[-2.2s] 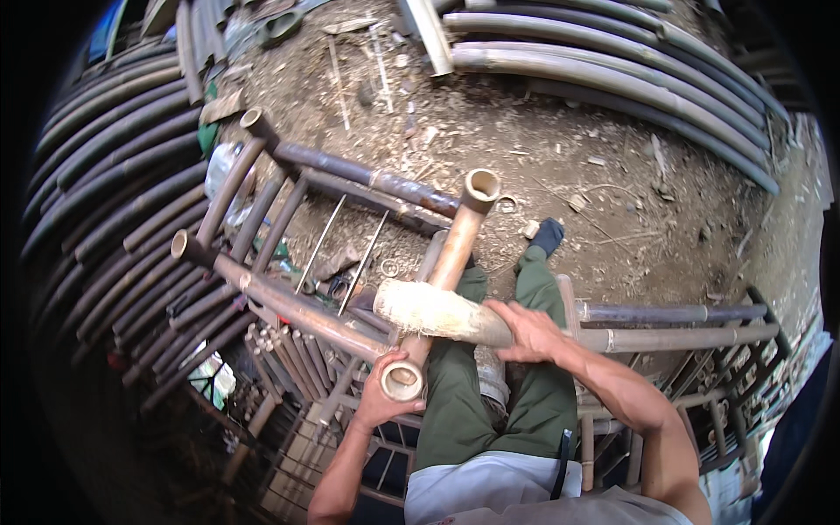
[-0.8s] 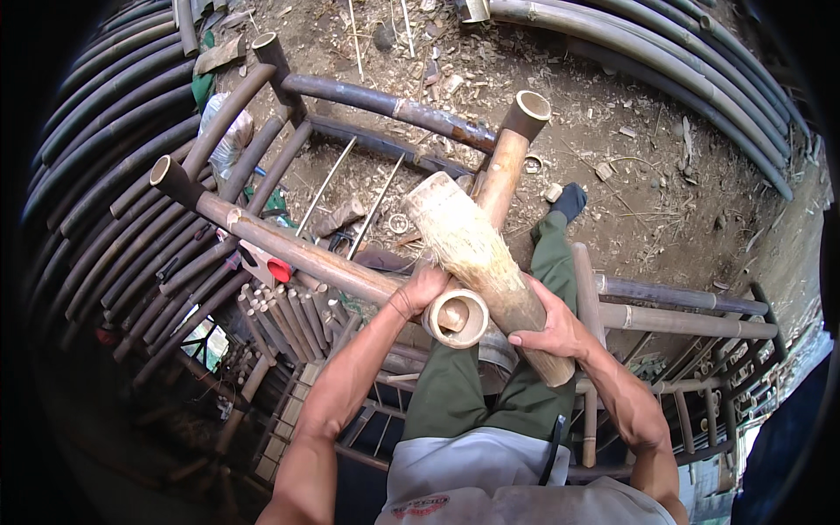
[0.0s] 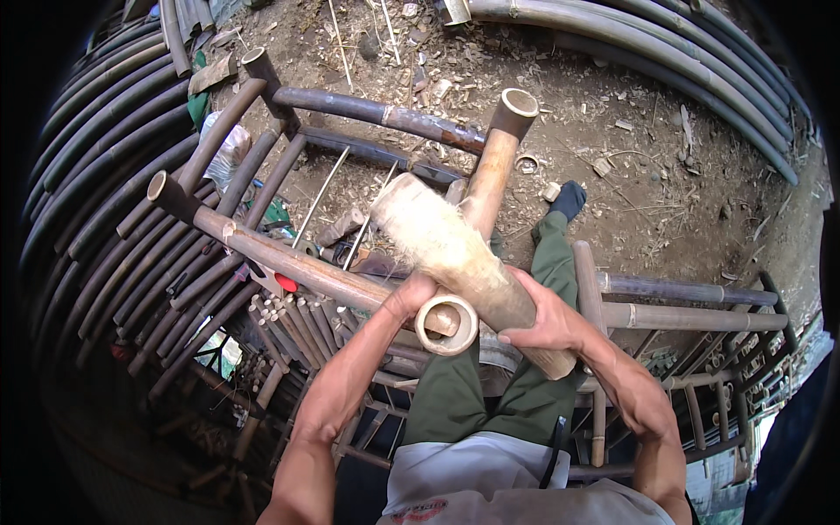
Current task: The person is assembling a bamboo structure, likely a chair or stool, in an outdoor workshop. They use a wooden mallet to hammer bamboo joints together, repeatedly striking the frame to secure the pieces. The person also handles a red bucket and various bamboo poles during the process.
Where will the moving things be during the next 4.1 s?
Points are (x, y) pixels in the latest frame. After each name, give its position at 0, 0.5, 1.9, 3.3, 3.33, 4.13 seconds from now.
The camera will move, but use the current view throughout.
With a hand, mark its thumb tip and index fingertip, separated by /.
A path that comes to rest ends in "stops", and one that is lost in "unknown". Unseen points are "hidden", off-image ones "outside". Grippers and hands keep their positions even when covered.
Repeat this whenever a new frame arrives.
bamboo stool frame: (345, 207) (349, 212) (351, 147) stops
wooden club mallet: (470, 269) (492, 235) (634, 321) (495, 346) (470, 338) (254, 61)
left hand: (449, 247)/(467, 256) (454, 264)/(462, 266) (440, 256)/(416, 246) (301, 268)/(316, 274) (285, 263)/(298, 270) (249, 195)/(250, 213)
right hand: (503, 340)/(502, 267) (514, 297)/(511, 244) (620, 351)/(632, 324) (490, 415)/(538, 356) (468, 414)/(516, 353) (259, 75)/(263, 45)

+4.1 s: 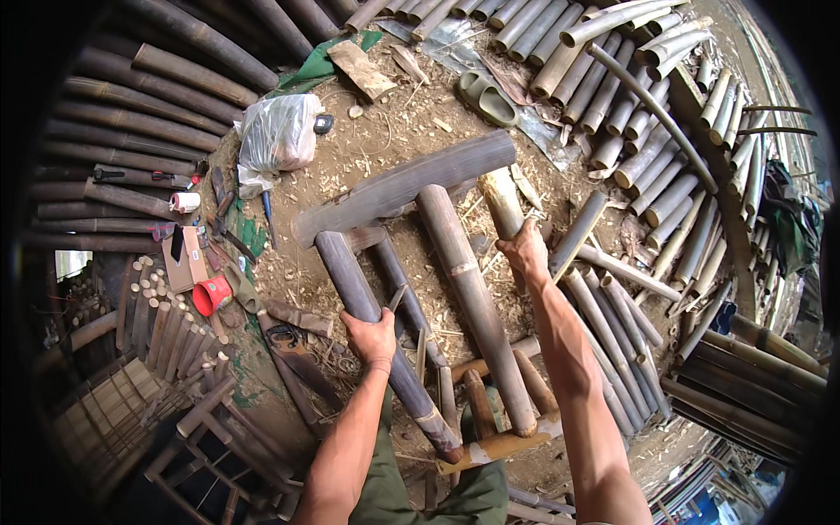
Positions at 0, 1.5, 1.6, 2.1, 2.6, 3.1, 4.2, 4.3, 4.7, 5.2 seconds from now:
bamboo stool frame: (430, 308) (450, 322) (445, 320) (456, 324) (452, 302) (405, 268) (479, 155) stops
wooden club mallet: (507, 217) (409, 275) (318, 255) (274, 256) (581, 506) outside hidden hidden (483, 524) (517, 512)
left hand: (384, 307)/(352, 309) (393, 335)/(372, 343) (389, 335)/(369, 342) (396, 336)/(374, 338) (423, 349)/(415, 346) (338, 268)/(369, 275) (205, 435)/(199, 417) (197, 439)/(192, 421) (213, 406)/(214, 386) (326, 204)/(306, 192)
right hand: (501, 239)/(525, 222) (423, 358)/(462, 295) (361, 336)/(388, 268) (320, 317)/(337, 254) outside outside outside outside outside (475, 521)/(489, 516)

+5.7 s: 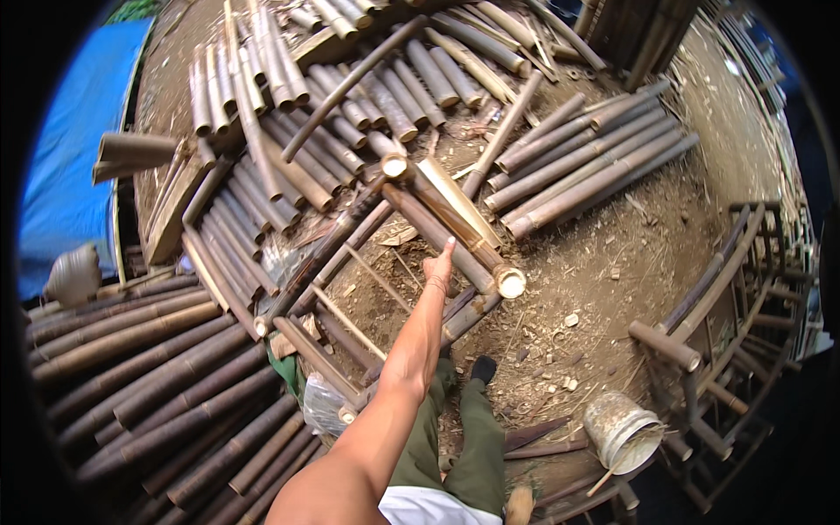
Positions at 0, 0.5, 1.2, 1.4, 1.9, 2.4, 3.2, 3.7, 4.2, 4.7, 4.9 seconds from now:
bamboo stool frame: (383, 289) (385, 281) (446, 338) (459, 347) (472, 353) (475, 362) (477, 348) (511, 341) (574, 344) (546, 359) (505, 341)
wooden club mallet: (520, 507) (488, 507) (568, 382) stops
left hand: (451, 239)/(441, 257) (417, 298)/(413, 305) (407, 464)/(419, 449) (401, 438)/(418, 439) outside/(370, 477) (363, 507)/(365, 484) (366, 493)/(366, 466) (442, 512)/(440, 472) (512, 370)/(505, 380) (600, 382)/(585, 390) (584, 372)/(561, 362)
right hand: (497, 503)/(512, 495) (506, 517)/(515, 513) (605, 508)/(598, 480) (573, 499)/(562, 477) (513, 501)/(524, 495) outside/(408, 516) (369, 507)/(415, 496) (436, 490)/(473, 483) (586, 456)/(596, 456) (606, 470)/(603, 465) (584, 446)/(577, 441)

